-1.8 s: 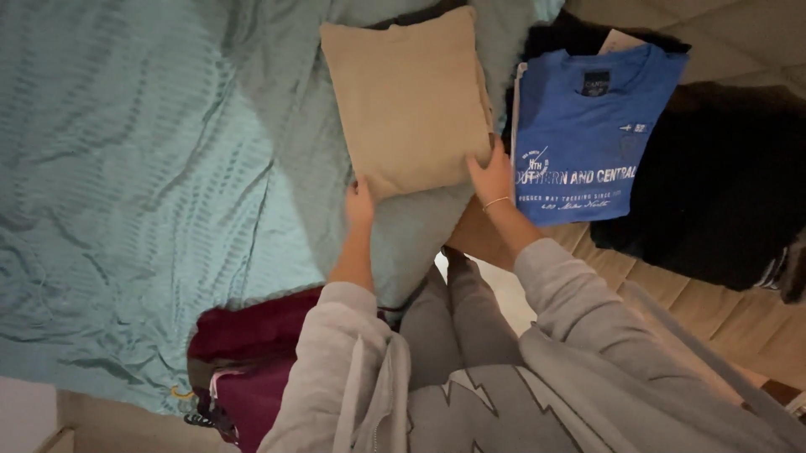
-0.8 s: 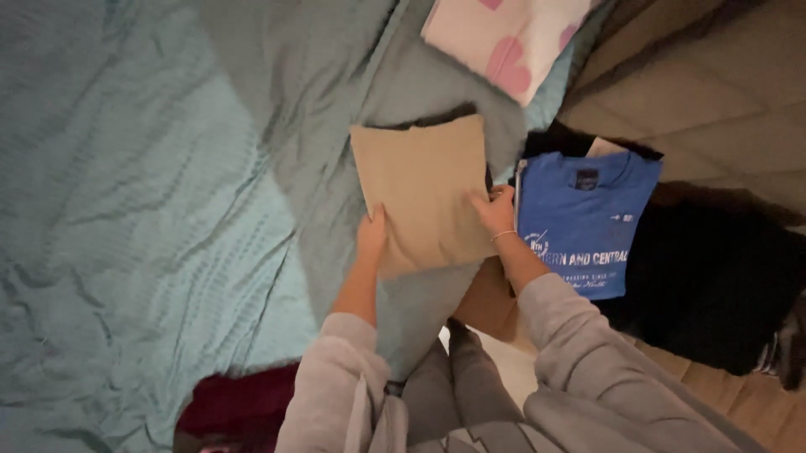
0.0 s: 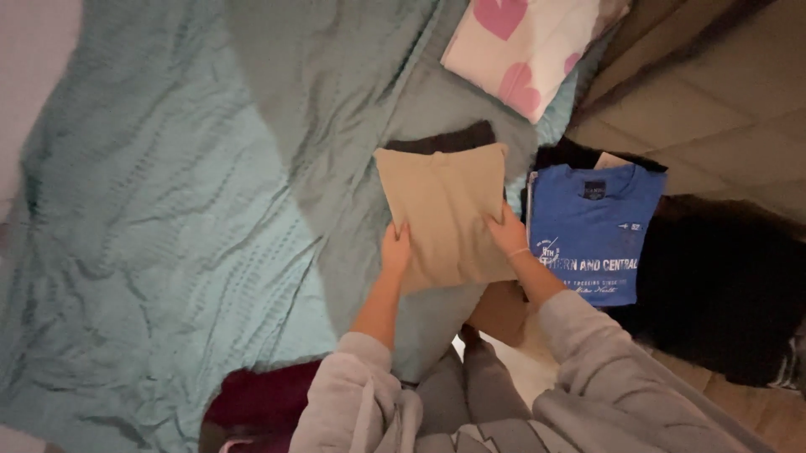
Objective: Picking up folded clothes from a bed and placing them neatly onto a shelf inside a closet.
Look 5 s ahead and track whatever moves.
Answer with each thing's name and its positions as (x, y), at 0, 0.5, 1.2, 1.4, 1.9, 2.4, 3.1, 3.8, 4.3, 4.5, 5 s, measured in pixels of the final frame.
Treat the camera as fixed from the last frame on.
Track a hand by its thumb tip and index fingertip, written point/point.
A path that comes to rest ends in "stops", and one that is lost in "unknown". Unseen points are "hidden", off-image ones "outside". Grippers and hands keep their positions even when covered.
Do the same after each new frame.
folded beige garment: (446, 216) (514, 291) outside outside outside outside outside outside outside outside outside
left hand: (405, 221)/(399, 217) (465, 291)/(442, 276) outside/(676, 437) outside outside outside outside outside outside outside outside
right hand: (484, 212)/(499, 196) (570, 305)/(588, 276) outside outside outside outside outside outside outside outside outside

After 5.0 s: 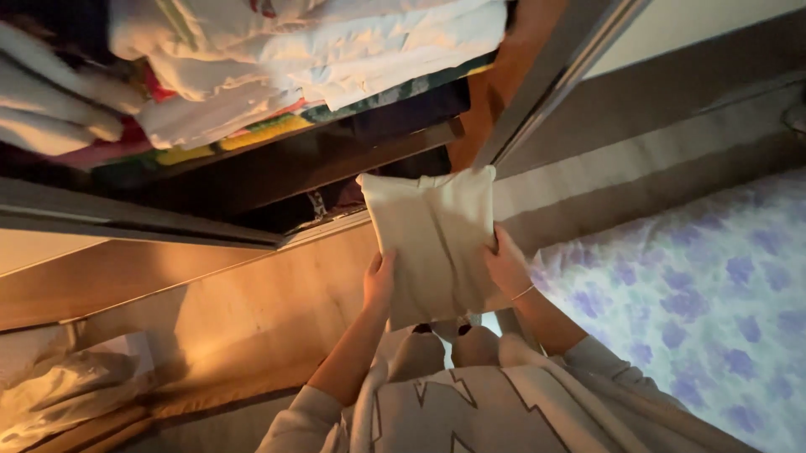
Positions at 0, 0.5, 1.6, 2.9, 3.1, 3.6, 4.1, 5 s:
folded beige garment: (435, 245) (425, 206) (417, 189) (400, 104) (392, 98) (409, 127) (409, 112) (410, 122)
left hand: (393, 249)/(388, 246) (404, 220)/(397, 213) (398, 207)/(400, 204) (402, 115)/(400, 92) (373, 78)/(361, 62) (404, 160)/(399, 144) (388, 130)/(398, 118) (400, 166)/(413, 153)
right hand: (482, 245)/(492, 224) (458, 206)/(466, 188) (456, 184)/(459, 167) (431, 61)/(429, 63) (436, 68)/(435, 64) (430, 139)/(419, 122) (433, 114)/(424, 102) (442, 140)/(448, 128)

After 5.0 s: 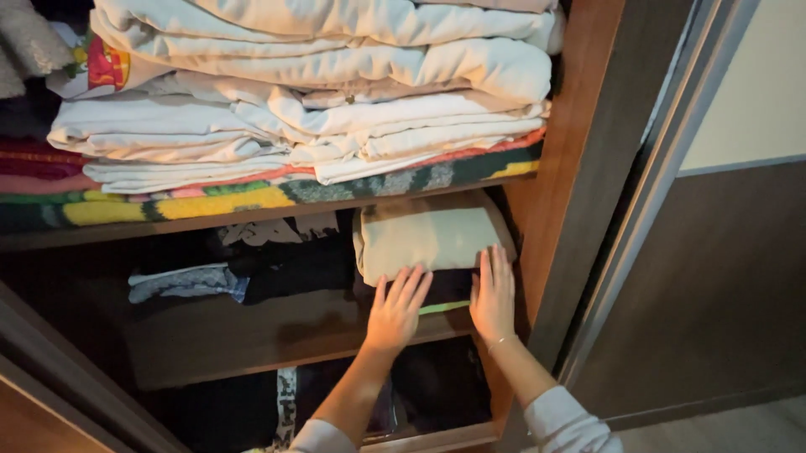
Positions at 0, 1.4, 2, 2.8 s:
left hand: (412, 298)/(432, 275) (381, 300)/(383, 268) (383, 290)/(361, 270) (381, 309)/(355, 289)
right hand: (477, 277)/(484, 249) (466, 283)/(472, 250) (465, 299)/(484, 259) (460, 305)/(472, 266)

